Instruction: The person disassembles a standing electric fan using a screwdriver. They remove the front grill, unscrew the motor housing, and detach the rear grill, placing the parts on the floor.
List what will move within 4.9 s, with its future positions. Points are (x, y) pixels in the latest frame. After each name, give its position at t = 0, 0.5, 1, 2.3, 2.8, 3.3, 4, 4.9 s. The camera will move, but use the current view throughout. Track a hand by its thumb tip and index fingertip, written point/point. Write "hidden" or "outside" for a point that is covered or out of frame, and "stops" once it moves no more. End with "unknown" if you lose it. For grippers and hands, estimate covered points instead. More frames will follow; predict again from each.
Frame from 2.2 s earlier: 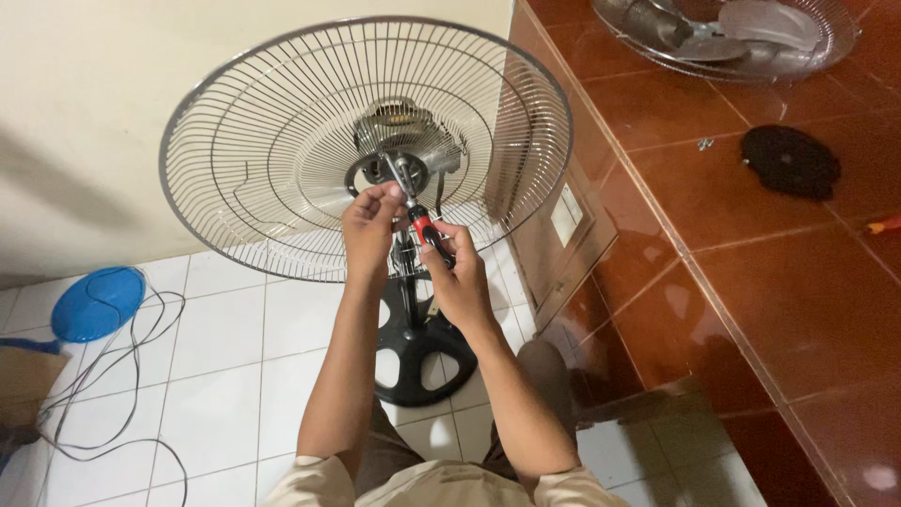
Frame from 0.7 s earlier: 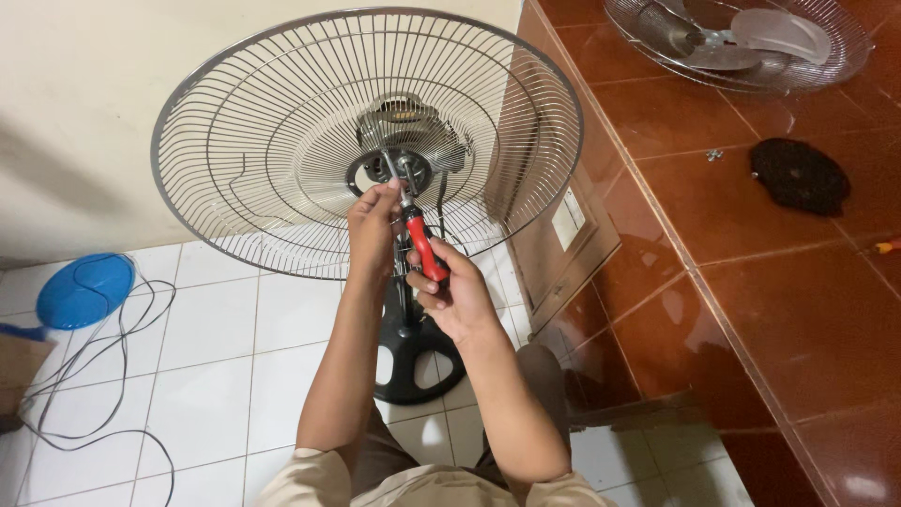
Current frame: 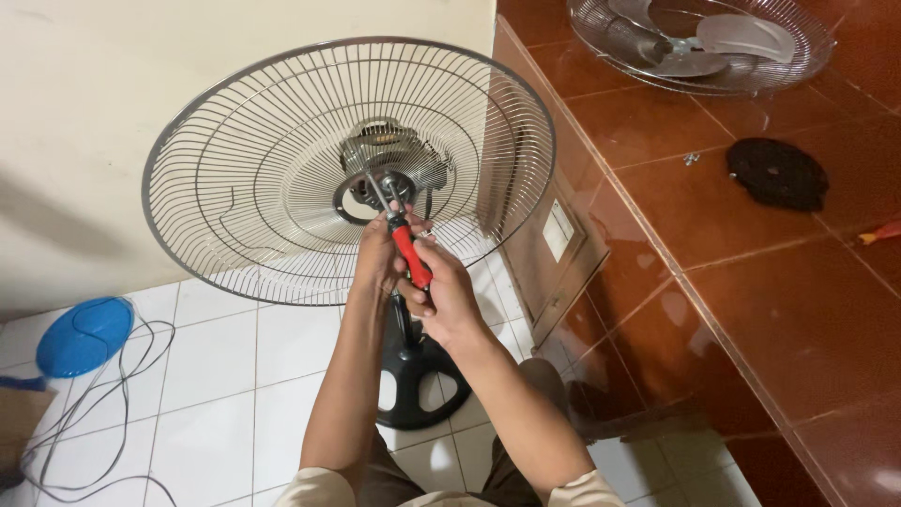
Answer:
red and black screwdriver: (398, 225) (407, 220) (414, 220) (407, 226) (405, 223) (405, 229) (428, 256) (439, 344)
left hand: (392, 203)/(409, 210) (393, 206)/(414, 208) (401, 207)/(416, 208) (386, 193)/(399, 197) (387, 190)/(397, 195) (387, 197)/(406, 198) (393, 230)/(396, 231) (397, 320)/(416, 317)
right hand: (423, 246)/(406, 242) (409, 250)/(410, 239) (427, 235)/(433, 215) (404, 258)/(427, 243) (391, 262)/(427, 231) (399, 261)/(411, 245) (442, 292)/(450, 278) (471, 373)/(469, 358)

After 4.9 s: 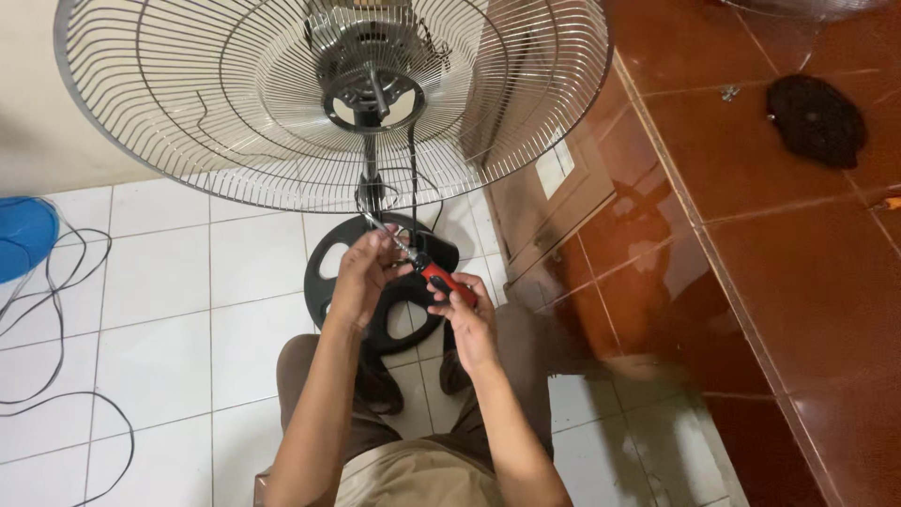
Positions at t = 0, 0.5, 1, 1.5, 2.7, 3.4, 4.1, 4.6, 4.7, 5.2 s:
red and black screwdriver: (421, 262) (405, 298) (397, 313) (381, 298) (429, 255) (367, 271) (374, 296) (372, 286) stops
left hand: (374, 234)/(395, 232) (388, 277)/(408, 276) (394, 294)/(405, 295) (383, 285)/(391, 292) (441, 252)/(438, 250) (390, 273)/(387, 277) (392, 296)/(394, 293) (389, 284)/(389, 284) stops
right hand: (454, 293)/(453, 277) (440, 326)/(435, 312) (424, 343)/(420, 325) (406, 326)/(404, 318) (437, 292)/(436, 291) (409, 310)/(412, 311) (414, 312)/(425, 312) (407, 313)/(415, 311) stops

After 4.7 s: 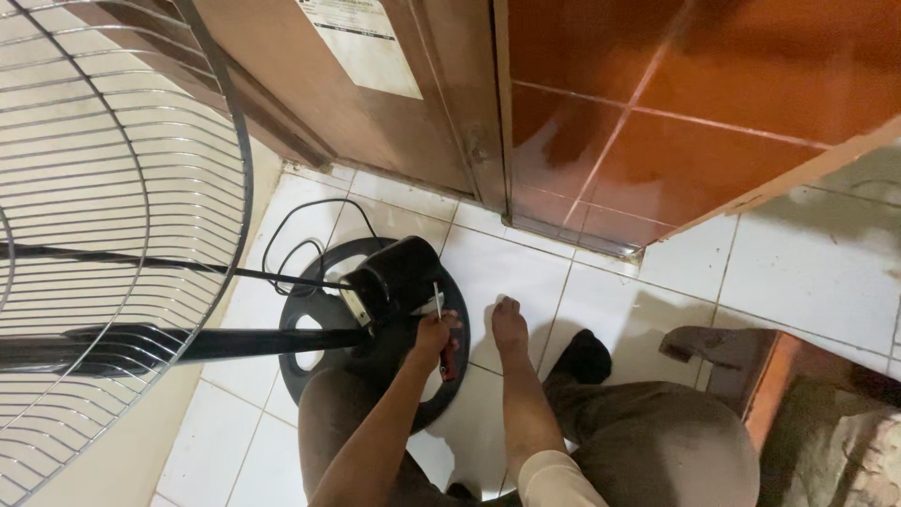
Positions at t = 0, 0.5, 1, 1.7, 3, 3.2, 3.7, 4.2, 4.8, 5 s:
red and black screwdriver: (443, 335) (442, 335) (431, 320) (394, 286) (385, 269) (376, 257) (350, 282) (376, 327) (407, 345) (400, 346)
small metal screw: (501, 297) (500, 296) hidden hidden hidden hidden (341, 227) (344, 247) (348, 275) (348, 279)
left hand: (454, 312)/(455, 313) (452, 313)/(453, 319) (432, 297)/(437, 297) (391, 259)/(398, 261) (375, 240)/(384, 243) (363, 227)/(373, 229) (346, 263)/(352, 267) (343, 307)/(352, 305) (365, 310)/(380, 306) (357, 309)/(371, 305)
right hand: (498, 310)/(502, 302) (499, 309)/(498, 305) (448, 266)/(450, 268) (402, 251)/(397, 253) (391, 228)/(388, 228) (379, 212)/(377, 213) (360, 243)/(359, 241) (344, 260)/(341, 250) (366, 276)/(361, 273) (361, 280)/(358, 276)

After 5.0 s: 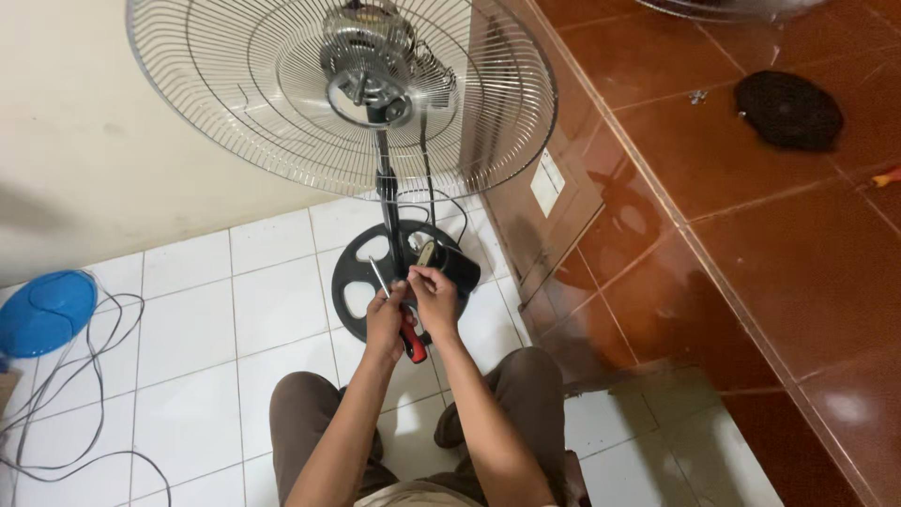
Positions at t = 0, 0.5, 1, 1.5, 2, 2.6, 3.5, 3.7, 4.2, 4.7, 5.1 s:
red and black screwdriver: (400, 313) (397, 321) (388, 312) (372, 298) (369, 287) (377, 284) (406, 315) (395, 314) (402, 330) (398, 320) (402, 315)
round wire rear fan grill: (358, 87) (358, 87) (358, 87) (358, 87) (360, 132) (354, 132) (338, 186) (324, 177) (320, 147) (382, 159) (375, 159)
small metal screw: (412, 269) (416, 276) (423, 272) (425, 252) hidden hidden hidden hidden hidden hidden hidden
left hand: (402, 282)/(407, 286) (398, 292)/(402, 294) (391, 287)/(394, 284) (373, 265)/(365, 260) (369, 251)/(358, 246) (366, 252)/(364, 246) (384, 276)/(400, 288) (384, 279)/(397, 293) (393, 293)/(401, 308) (388, 281)/(396, 293) (393, 277)/(403, 288)
right hand: (413, 272)/(412, 267) (417, 281)/(415, 276) (421, 277)/(422, 273) (424, 260)/(424, 254) (440, 247)/(441, 242) (427, 246)/(428, 242) (426, 248)/(428, 244) (425, 249)/(428, 244) (426, 251)/(428, 243) (408, 219)/(407, 205) (422, 205)/(423, 192)

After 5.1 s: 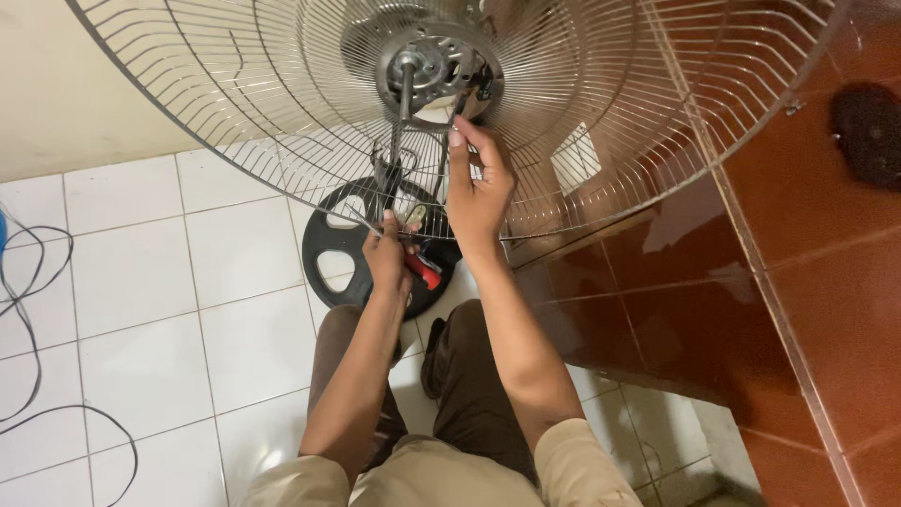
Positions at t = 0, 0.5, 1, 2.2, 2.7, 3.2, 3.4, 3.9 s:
red and black screwdriver: (398, 253) (399, 247) (400, 245) (372, 234) (336, 222) (330, 218) (326, 216) (324, 213)
round wire rear fan grill: (439, 75) (368, 53) (418, 58) (430, 65) (439, 69) (439, 66) (439, 66) (428, 59)
left hand: (388, 212)/(398, 224) (389, 206)/(400, 217) (388, 201)/(398, 215) (364, 190)/(373, 205) (325, 178)/(336, 193) (320, 175)/(333, 191) (313, 172)/(326, 189) (311, 171)/(323, 186)
right hand: (454, 134)/(454, 118) (449, 129)/(451, 113) (477, 132)/(479, 118) (473, 141)/(477, 128) (463, 144)/(465, 129) (458, 139)/(460, 128) (459, 138)/(460, 125) (457, 134)/(458, 120)

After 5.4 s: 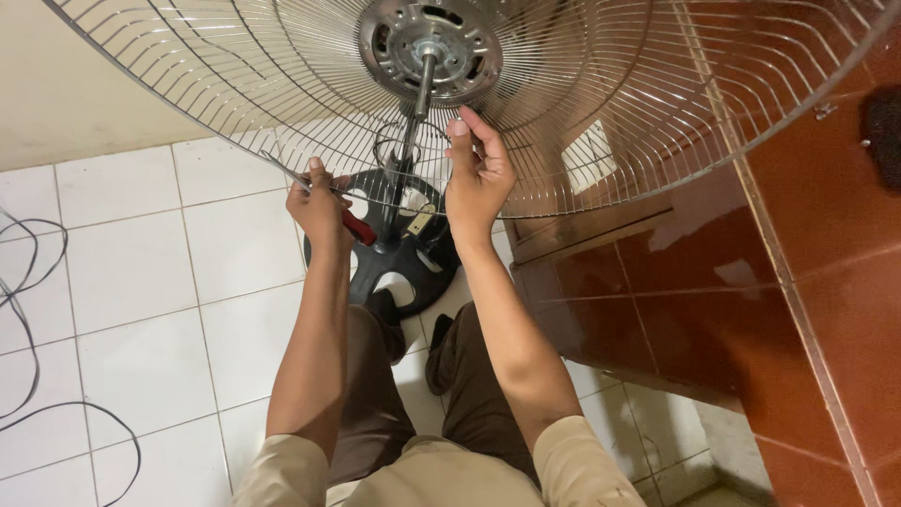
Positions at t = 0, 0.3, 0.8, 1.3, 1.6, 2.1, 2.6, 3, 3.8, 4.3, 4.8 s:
red and black screwdriver: (327, 206) (327, 205) (321, 200) (320, 199) (318, 198) (317, 197) (314, 196) (306, 192) stops
round wire rear fan grill: (428, 48) (427, 48) (433, 52) (440, 52) (440, 52) (443, 51) (444, 51) (444, 50) (448, 50) (445, 49) (435, 43)
left hand: (314, 159)/(326, 176) (314, 159)/(326, 177) (308, 156)/(323, 175) (308, 154)/(321, 173) (306, 154)/(319, 172) (303, 153)/(317, 171) (300, 148)/(314, 168) (294, 144)/(309, 164) (287, 141)/(303, 161) stops

